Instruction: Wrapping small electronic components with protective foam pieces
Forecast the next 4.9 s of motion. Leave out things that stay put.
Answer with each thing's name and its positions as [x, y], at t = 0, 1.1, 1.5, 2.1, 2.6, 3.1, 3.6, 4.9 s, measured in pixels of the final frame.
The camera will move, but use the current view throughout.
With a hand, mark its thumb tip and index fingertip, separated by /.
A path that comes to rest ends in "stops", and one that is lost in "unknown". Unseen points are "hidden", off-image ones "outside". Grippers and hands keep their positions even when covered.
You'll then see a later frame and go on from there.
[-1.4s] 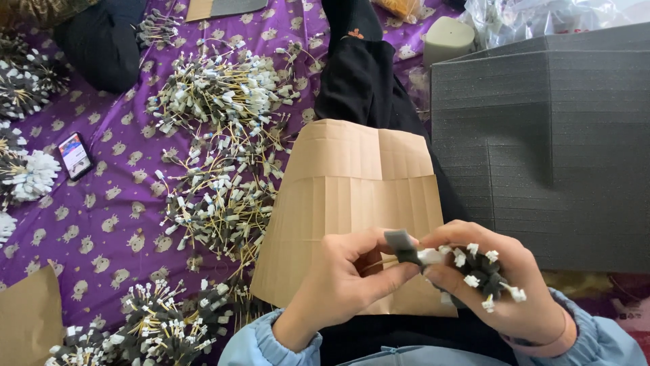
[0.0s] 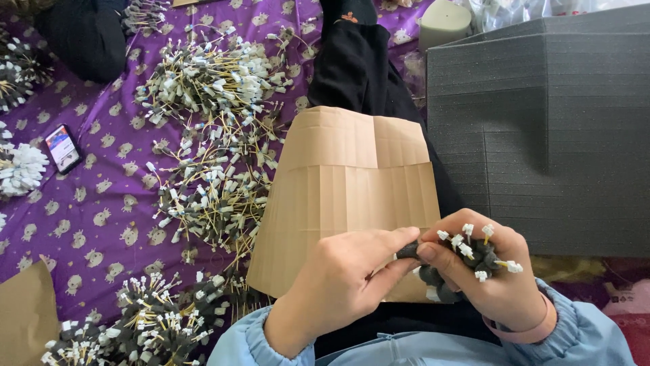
bunch of foam-wrapped yellow wires with white connectors: [465, 262] [439, 263] [434, 266] [441, 268] [450, 263] [448, 259] [446, 261] [408, 255]
left hand: [407, 267]/[416, 233] [422, 227]/[422, 235] [423, 231]/[420, 230] [391, 206]/[400, 202] [385, 220]/[392, 207] [345, 315]/[351, 314] [396, 221]/[408, 219] [421, 239]/[416, 243]
right hand: [425, 255]/[428, 243] [452, 213]/[396, 205] [430, 223]/[391, 202] [434, 256]/[400, 217] [427, 231]/[400, 219] [445, 211]/[399, 211] [438, 216]/[400, 189] [399, 271]/[386, 222]

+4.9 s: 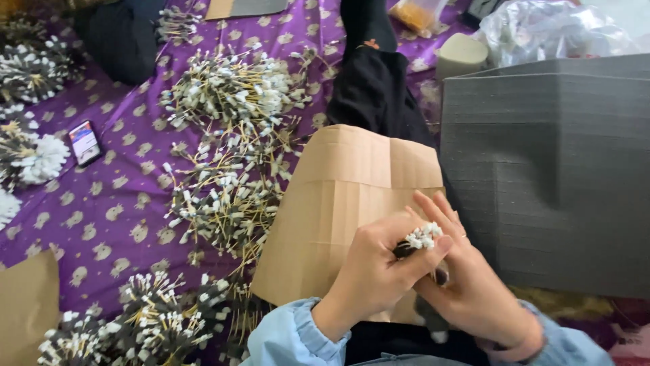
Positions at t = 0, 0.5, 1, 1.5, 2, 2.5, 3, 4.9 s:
bunch of foam-wrapped yellow wires with white connectors: [427, 266] [436, 270] [423, 256] [466, 257] [455, 269] [468, 263] [463, 249] hidden
left hand: [444, 250]/[438, 254] [450, 267]/[445, 254] [454, 263]/[443, 239] [432, 254]/[430, 249] [408, 253]/[409, 255] [416, 237]/[421, 243] [427, 243]/[423, 247] [182, 173]/[178, 150]
right hand: [413, 282]/[404, 233] [402, 322]/[402, 315] [409, 291]/[401, 278] [442, 235]/[420, 233] [429, 248]/[418, 237] [434, 237]/[421, 228] [436, 225]/[415, 227] [479, 213]/[458, 193]

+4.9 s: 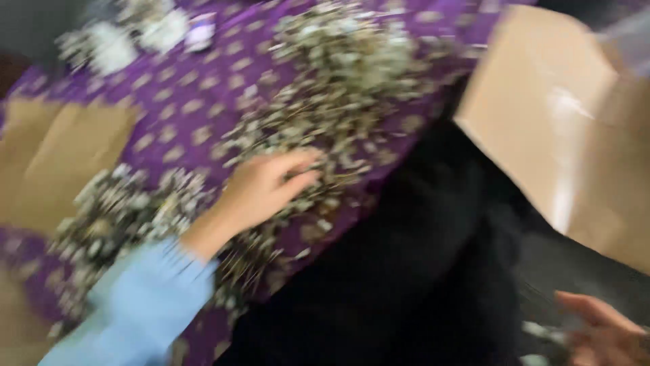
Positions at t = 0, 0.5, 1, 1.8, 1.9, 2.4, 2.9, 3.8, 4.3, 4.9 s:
bunch of foam-wrapped yellow wires with white connectors: hidden hidden hidden [349, 248] [352, 236] [339, 263] [339, 274] [371, 298] [380, 303] [401, 306]
bunch of foam-wrapped yellow wires with white connectors: [249, 266] [249, 266] [242, 288] [200, 244] [185, 240] [184, 251] [171, 256] [257, 241] [241, 267] [296, 310]
left hand: [313, 178]/[317, 156] [285, 286]/[246, 248] [255, 286]/[246, 267] [253, 225]/[247, 218] [242, 222]/[238, 220] [273, 229]/[293, 223] [262, 227]/[295, 225] [268, 198]/[280, 208] [271, 222]/[275, 228] [364, 282]/[367, 225]

